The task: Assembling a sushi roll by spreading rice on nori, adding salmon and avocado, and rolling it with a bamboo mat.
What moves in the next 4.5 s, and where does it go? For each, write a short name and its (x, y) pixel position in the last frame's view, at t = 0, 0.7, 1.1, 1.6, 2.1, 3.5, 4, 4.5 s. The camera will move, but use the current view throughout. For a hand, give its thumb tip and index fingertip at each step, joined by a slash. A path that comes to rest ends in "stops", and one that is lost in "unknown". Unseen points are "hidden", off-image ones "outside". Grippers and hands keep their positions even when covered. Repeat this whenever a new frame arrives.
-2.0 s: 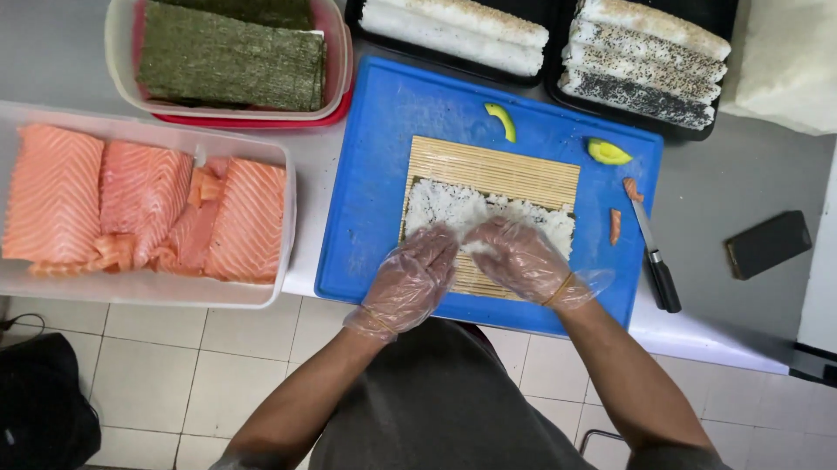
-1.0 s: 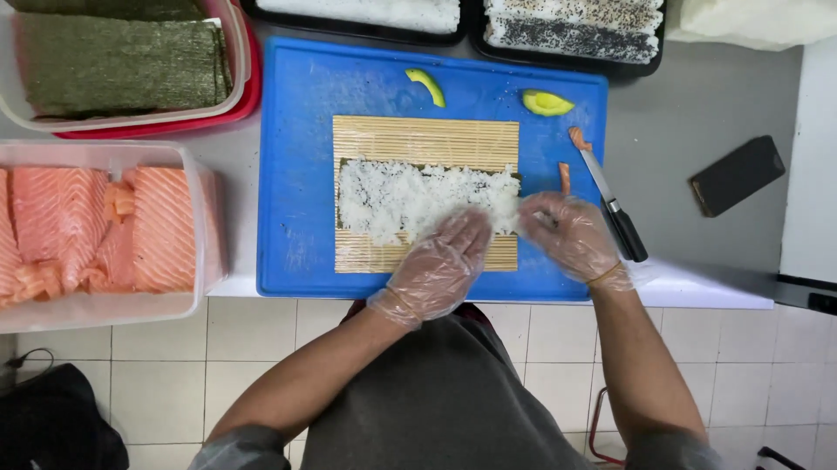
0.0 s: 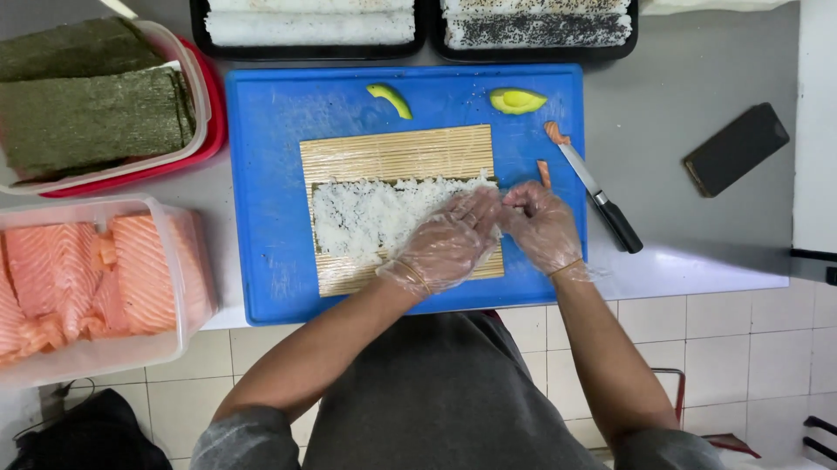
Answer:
left hand: (503, 242)/(496, 213) (370, 217)/(334, 170) (344, 234)/(315, 172) (337, 275)/(337, 240) (331, 265)/(322, 246) (388, 246)/(392, 254) (176, 358)/(189, 359) (286, 364)/(284, 365)
right hand: (507, 211)/(507, 201) (489, 188)/(490, 179) (494, 198)/(483, 181) (384, 242)/(386, 238) (333, 252)/(332, 250) (424, 251)/(416, 238) (458, 247)/(479, 247) (456, 252)/(466, 248)

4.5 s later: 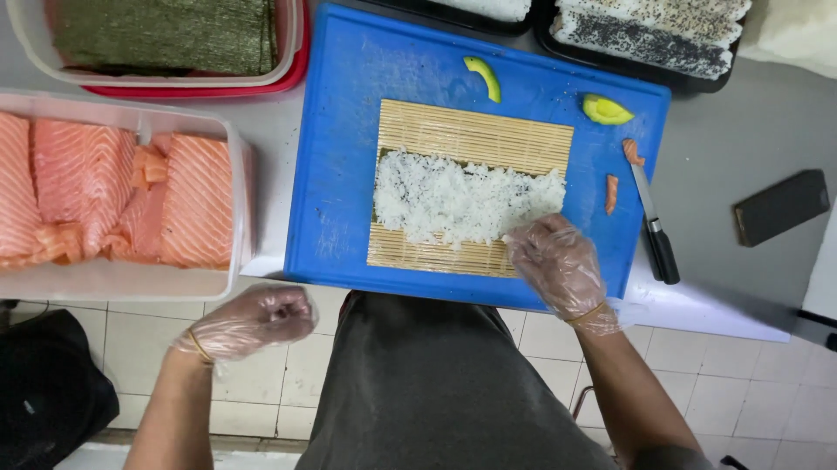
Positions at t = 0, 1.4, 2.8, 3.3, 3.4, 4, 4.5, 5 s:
bamboo sushi mat: (469, 191) (469, 191) (469, 191) (469, 198) (470, 197) (469, 196) (465, 214) (474, 219)
left hand: (317, 323)/(311, 324) (457, 218)/(418, 150) (399, 166)/(391, 120) (495, 258)/(501, 222) (507, 251)/(520, 219) (507, 237)/(520, 219) (509, 280)/(510, 229) (483, 178)/(465, 114)
right hand: (512, 246)/(523, 244) (491, 236)/(498, 191) (411, 200)/(403, 155) (506, 134)/(506, 137) (504, 131)/(503, 133) (496, 135)/(491, 123) (501, 183)/(496, 187) (504, 236)/(480, 194)

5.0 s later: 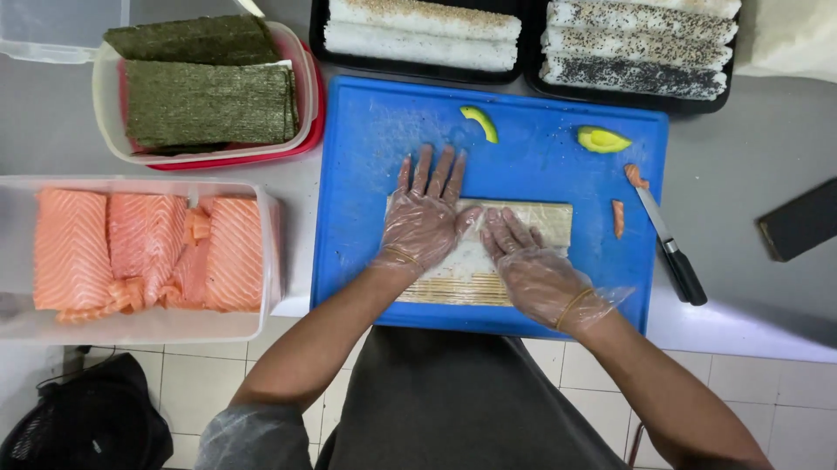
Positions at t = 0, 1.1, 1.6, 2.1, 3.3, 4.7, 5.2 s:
bamboo sushi mat: (479, 253) (475, 235) (479, 228) (492, 231) (480, 230) stops
nori sheet spread with rice: (471, 261) (471, 261) (471, 261) (471, 261) (471, 261) (490, 230) (487, 230)
left hand: (482, 214)/(461, 159) (465, 222)/(463, 185) (479, 211)/(463, 157) (414, 158)/(424, 159) (410, 184)/(401, 150) (460, 234)/(429, 176) (460, 229)/(427, 175)
right hand: (510, 267)/(484, 229) (472, 246)/(495, 187) (461, 238)/(488, 189) (588, 195)/(568, 184) (564, 232)/(573, 197) (549, 228)/(569, 197) (629, 169)/(632, 162)

